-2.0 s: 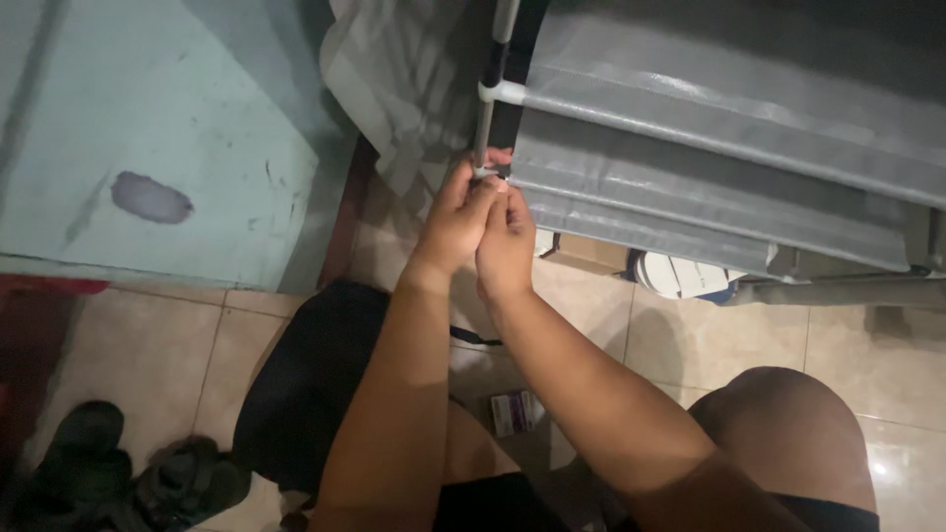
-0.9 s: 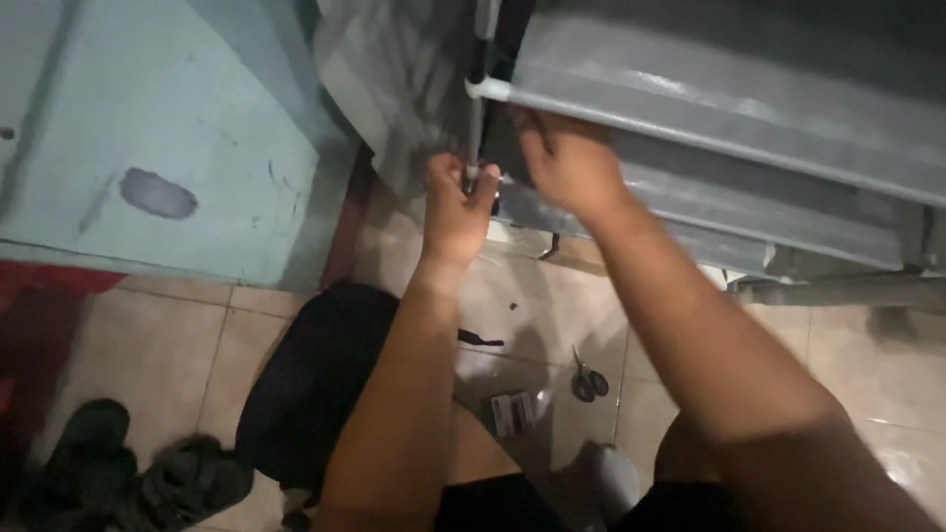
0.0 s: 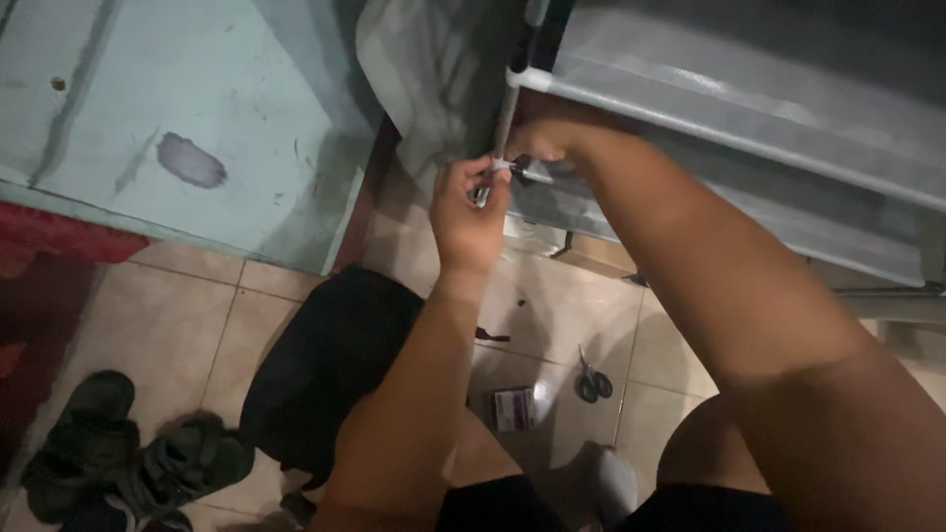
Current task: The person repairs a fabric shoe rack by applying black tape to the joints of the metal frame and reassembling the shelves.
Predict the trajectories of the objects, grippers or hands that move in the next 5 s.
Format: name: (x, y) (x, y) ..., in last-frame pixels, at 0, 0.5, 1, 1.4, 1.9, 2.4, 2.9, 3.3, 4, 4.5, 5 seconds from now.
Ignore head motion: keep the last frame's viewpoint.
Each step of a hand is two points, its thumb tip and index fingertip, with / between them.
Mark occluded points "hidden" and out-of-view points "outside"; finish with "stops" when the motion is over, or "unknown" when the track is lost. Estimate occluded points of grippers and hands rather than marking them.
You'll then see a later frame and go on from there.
black tape roll: (516, 152) (523, 142) (504, 129) (511, 130) (527, 143) (520, 136) stops
left hand: (505, 175)/(487, 163) (554, 196)/(491, 159) (557, 195)/(469, 160) (555, 188)/(479, 156) (553, 197)/(478, 156) (539, 181)/(476, 156) (543, 177)/(485, 153) (549, 179)/(489, 158) (546, 179)/(499, 156) (544, 176)/(497, 152) (526, 177)/(493, 157)
right hand: (500, 155)/(496, 145) (509, 127)/(505, 99) (508, 142)/(517, 101) (513, 145)/(520, 107) (541, 162)/(523, 136) (580, 173)/(587, 166) (669, 200)/(639, 202) (680, 203)/(651, 213) (874, 262)/(858, 261) (898, 275)/(900, 274) (759, 253)/(781, 255)

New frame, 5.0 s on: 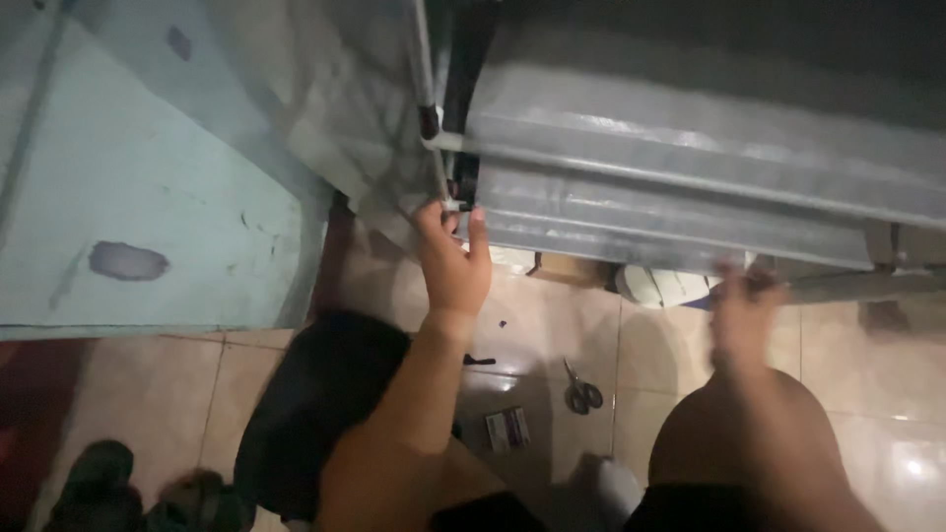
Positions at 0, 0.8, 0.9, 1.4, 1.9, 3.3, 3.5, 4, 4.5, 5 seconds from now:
black tape roll: (466, 174) (474, 177) (471, 176) (450, 224) (458, 241) (459, 211) (469, 188) (452, 236) (466, 242) (458, 190)
left hand: (481, 214)/(446, 197) (482, 216)/(445, 196) (482, 212)/(446, 192) (440, 225)/(446, 199) (451, 218)/(441, 204) (458, 229)/(437, 202) (450, 220)/(438, 202) (443, 215)/(440, 204) (456, 221)/(445, 204) (447, 215)/(432, 200)
right hand: (729, 259)/(753, 257) (448, 155)/(455, 164) (446, 145)/(452, 155) (454, 220)/(473, 210) (452, 266)/(473, 242) (444, 190)/(459, 181) (450, 167)/(459, 157) (462, 254)/(470, 229) (460, 264)/(463, 235) (482, 203)/(486, 194)

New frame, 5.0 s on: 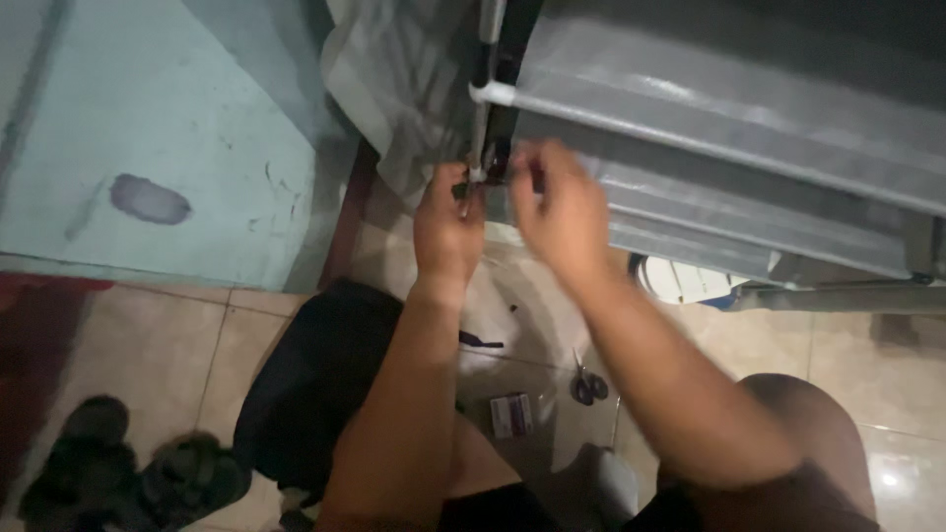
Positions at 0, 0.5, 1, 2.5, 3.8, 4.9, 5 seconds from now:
black tape roll: (497, 160) (501, 161) (503, 223) (512, 181) (505, 176) (481, 220) (484, 217)
left hand: (481, 186)/(466, 170) (480, 188)/(471, 172) (476, 183)/(475, 173) (470, 191)/(472, 173) (488, 196)/(470, 192) (486, 194)/(484, 189) (487, 196)/(481, 186)
right hand: (520, 173)/(523, 166) (501, 124)/(511, 148) (487, 244)/(510, 227) (495, 210)/(522, 204) (510, 166)/(518, 149) (491, 252)/(489, 234) (512, 273)/(521, 249)

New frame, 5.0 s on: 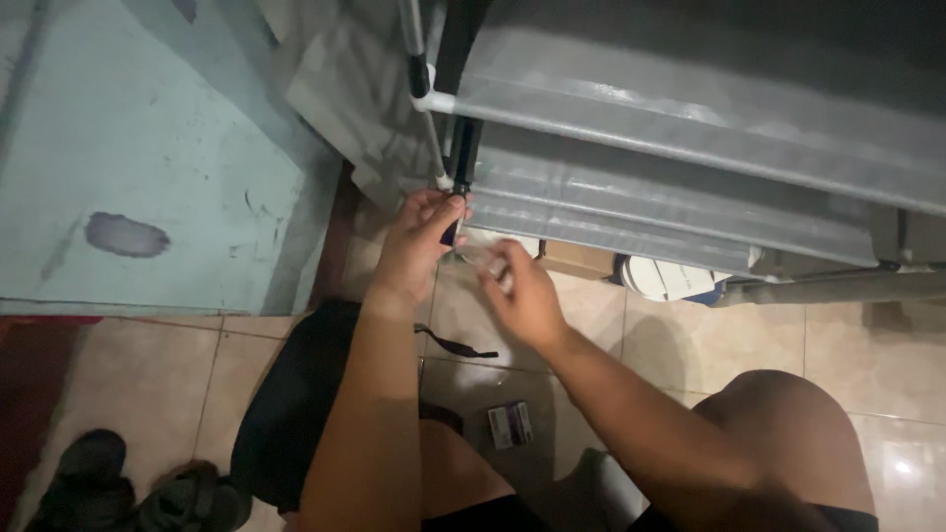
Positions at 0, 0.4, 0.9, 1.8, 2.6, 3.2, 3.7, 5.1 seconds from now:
black tape roll: (452, 225) (454, 232) (455, 234) (450, 246) (449, 247) (462, 259) (504, 264) (604, 168)
black-handled scissors: hidden (580, 377) (555, 326) (486, 233) (489, 235) (579, 386) (603, 424) (603, 424)
left hand: (454, 203)/(448, 194) (458, 211)/(447, 202) (452, 218)/(450, 204) (450, 223)/(450, 210) (447, 221)/(453, 212) (471, 238)/(465, 225) (502, 239)/(510, 239) (447, 197)/(452, 185)
right hand: (487, 277)/(494, 253) (569, 383)/(576, 377) (554, 341)/(558, 339) (480, 255)/(535, 259) (481, 258)/(512, 261) (543, 384)/(558, 384) (531, 280)/(546, 239) (455, 191)/(452, 178)

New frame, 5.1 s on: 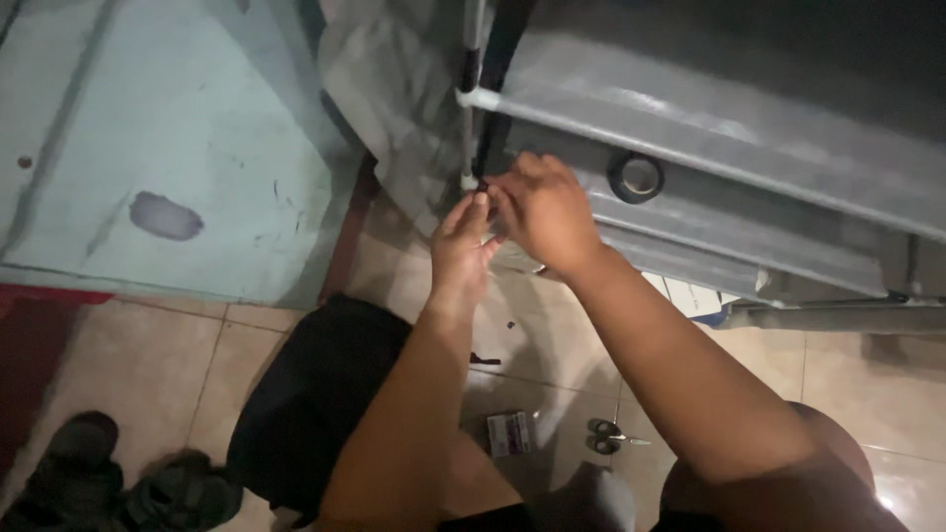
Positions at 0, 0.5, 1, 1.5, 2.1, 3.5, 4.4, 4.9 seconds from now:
black tape roll: (636, 177) (636, 177) (636, 177) (636, 177) (636, 177) (701, 186) (732, 410) outside
left hand: (479, 201)/(483, 190) (485, 198)/(490, 195) (478, 201)/(490, 189) (478, 194)/(502, 177) (487, 219)/(493, 227) (513, 85)/outside (412, 61)/(400, 61) outside
right hand: (494, 195)/(491, 183) (499, 193)/(495, 180) (508, 208)/(499, 174) (513, 213)/(515, 169) (572, 215)/(571, 184) (702, 214)/(708, 190) (693, 215)/(692, 210) outside

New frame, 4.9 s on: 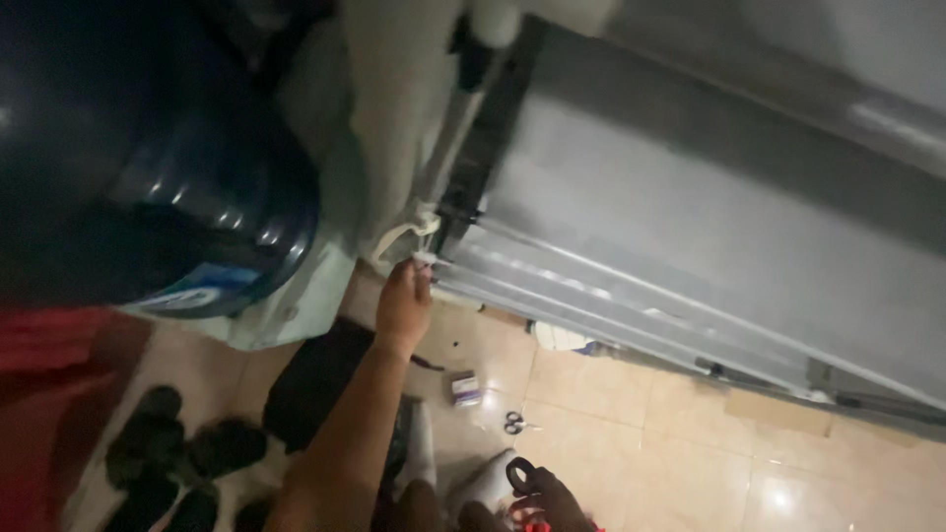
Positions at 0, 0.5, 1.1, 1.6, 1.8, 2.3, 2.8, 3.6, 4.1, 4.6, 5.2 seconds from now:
black tape roll: (522, 476) (518, 410) (493, 460) (502, 388) (470, 375) (441, 350) (431, 371) (463, 407) (569, 442) (579, 523) (697, 476)
left hand: (423, 270)/(417, 263) (425, 285)/(422, 266) (428, 277)/(420, 271) (437, 279)/(414, 264) (429, 288)/(427, 269) (412, 327)/(428, 330) (413, 376)/(418, 357) (453, 406)/(451, 395) (561, 445)/(564, 429) (631, 411)/(655, 383) (671, 410)/(688, 387)
right hand: (538, 472)/(524, 482) (530, 423)/(514, 413) (512, 469)/(504, 466) (523, 392)/(498, 385) (490, 382)/(467, 374) (441, 379)/(448, 362) (446, 402)/(441, 383) (460, 413)/(462, 393) (554, 444)/(558, 434) (570, 519)/(564, 513) (677, 462)/(688, 463)

